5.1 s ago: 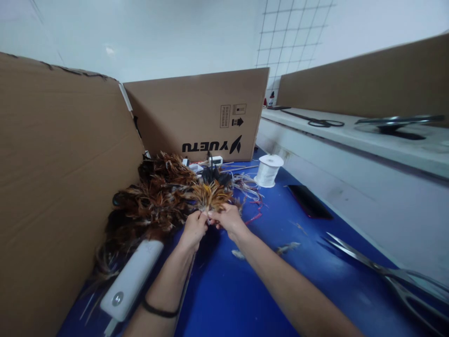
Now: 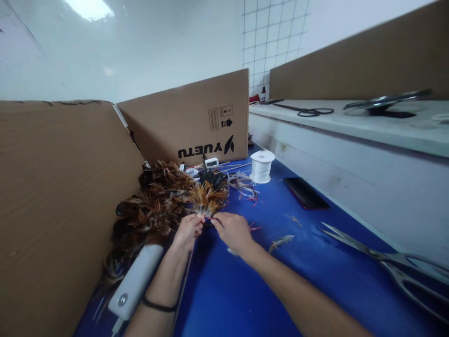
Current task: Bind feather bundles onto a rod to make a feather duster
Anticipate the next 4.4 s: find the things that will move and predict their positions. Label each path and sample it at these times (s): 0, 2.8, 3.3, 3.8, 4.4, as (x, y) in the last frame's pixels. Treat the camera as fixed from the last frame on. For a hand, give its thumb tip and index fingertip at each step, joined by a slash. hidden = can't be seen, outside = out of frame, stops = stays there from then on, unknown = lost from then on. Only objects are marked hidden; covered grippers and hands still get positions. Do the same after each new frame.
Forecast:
feather duster on a rod: (206, 199) (242, 181) (245, 181) (245, 179) (242, 186)
left hand: (205, 214)/(203, 222) (231, 200)/(229, 199) (236, 201)/(231, 201) (232, 199)/(232, 200) (227, 207)/(232, 195)
right hand: (215, 220)/(215, 224) (235, 194)/(231, 206) (236, 193)/(237, 209) (237, 194)/(244, 210) (235, 196)/(234, 201)

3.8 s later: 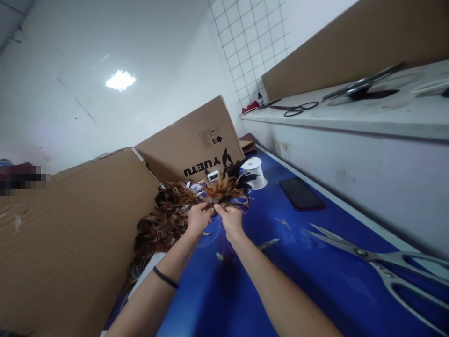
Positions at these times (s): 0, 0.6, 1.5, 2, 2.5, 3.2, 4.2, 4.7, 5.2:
feather duster on a rod: (223, 190) (223, 196) (221, 198) (224, 197) (226, 192) (222, 190) (213, 213) (213, 215) (209, 217)
red binding string: hidden hidden (227, 256) hidden hidden hidden hidden hidden (219, 262)
left hand: (214, 208)/(215, 210) (212, 215)/(215, 205) (218, 222)/(221, 213) (215, 215)/(216, 208) (217, 216)/(220, 204) (211, 200)/(214, 209) (204, 236)/(207, 232) (204, 240)/(206, 233) (199, 240)/(202, 234)
right hand: (217, 204)/(224, 217) (216, 206)/(216, 210) (215, 206)/(218, 214) (219, 204)/(219, 206) (221, 202)/(219, 204) (215, 202)/(216, 213) (205, 231)/(212, 231) (206, 232)/(214, 234) (201, 237)/(208, 238)

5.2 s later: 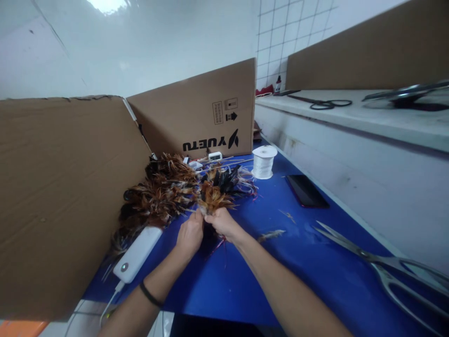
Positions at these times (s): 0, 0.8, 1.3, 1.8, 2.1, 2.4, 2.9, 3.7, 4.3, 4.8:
feather duster on a rod: (213, 198) (202, 202) (229, 250) (205, 225) (199, 224) (199, 221) (189, 206) (183, 188) (162, 186) (161, 187)
red binding string: (220, 243) (209, 238) (199, 232) hidden hidden hidden (208, 244) (212, 206) (191, 195) (187, 196)
left hand: (199, 220)/(201, 214) (187, 223)/(191, 220) (186, 258)/(200, 244) (180, 244)/(179, 259) (186, 242)/(182, 257) (186, 239)/(182, 253) (182, 225)/(178, 235) (183, 203)/(179, 212) (165, 200)/(163, 210) (163, 200)/(162, 211)
right hand: (203, 218)/(212, 220) (210, 218)/(206, 223) (201, 224)/(200, 224) (200, 251)/(202, 252) (195, 260)/(201, 262) (203, 258)/(205, 268) (227, 255)/(229, 268) (259, 216)/(251, 210) (218, 197)/(219, 194) (212, 191)/(214, 189)

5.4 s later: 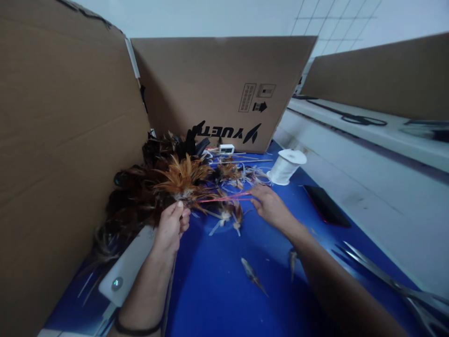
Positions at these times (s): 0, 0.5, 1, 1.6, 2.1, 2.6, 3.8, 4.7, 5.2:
feather duster on a rod: (184, 181) (193, 184) (195, 187) (203, 190) (204, 191) (207, 192) (204, 191) (215, 188) (219, 185)
small brown feather bundle: (238, 217) (235, 214) (226, 209) (212, 202) (210, 203) hidden hidden hidden hidden
feather bundle with white strip: (223, 216) (223, 216) (223, 216) (223, 216) (223, 216) hidden (218, 222) (206, 219) (207, 217)
red binding string: (226, 198) (231, 203) (233, 204) (249, 208) hidden hidden hidden hidden hidden
left hand: (188, 199)/(183, 211) (194, 202)/(188, 213) (197, 203)/(192, 214) (200, 206)/(200, 217) (203, 207)/(204, 220) (203, 209)/(201, 222) (201, 207)/(200, 221) (210, 210)/(208, 222) (211, 217)/(206, 223)
right hand: (252, 201)/(243, 197) (243, 225)/(244, 228) unknown

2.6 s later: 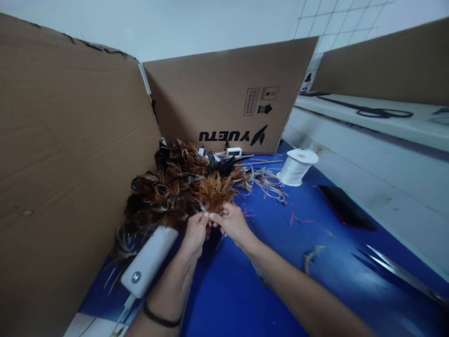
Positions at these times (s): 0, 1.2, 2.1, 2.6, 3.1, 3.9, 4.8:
feather duster on a rod: (215, 194) (212, 193) (222, 190) (226, 187) (223, 188) (209, 188) (204, 187)
feather bundle with white strip: hidden (224, 221) (214, 219) (215, 218) (216, 216) hidden hidden
red binding string: hidden hidden hidden hidden hidden (248, 200) (239, 197)
left hand: (211, 210)/(210, 223) (209, 208)/(209, 222) (218, 211)/(216, 223) (219, 218)/(214, 224) (221, 213)/(216, 225) (210, 212)/(203, 214) (207, 210)/(200, 214)
right hand: (209, 214)/(214, 214) (233, 222)/(223, 222) (214, 213)/(215, 219) (219, 212)/(217, 217) (219, 209)/(214, 209) (249, 214)/(247, 215) (272, 183)/(279, 188)

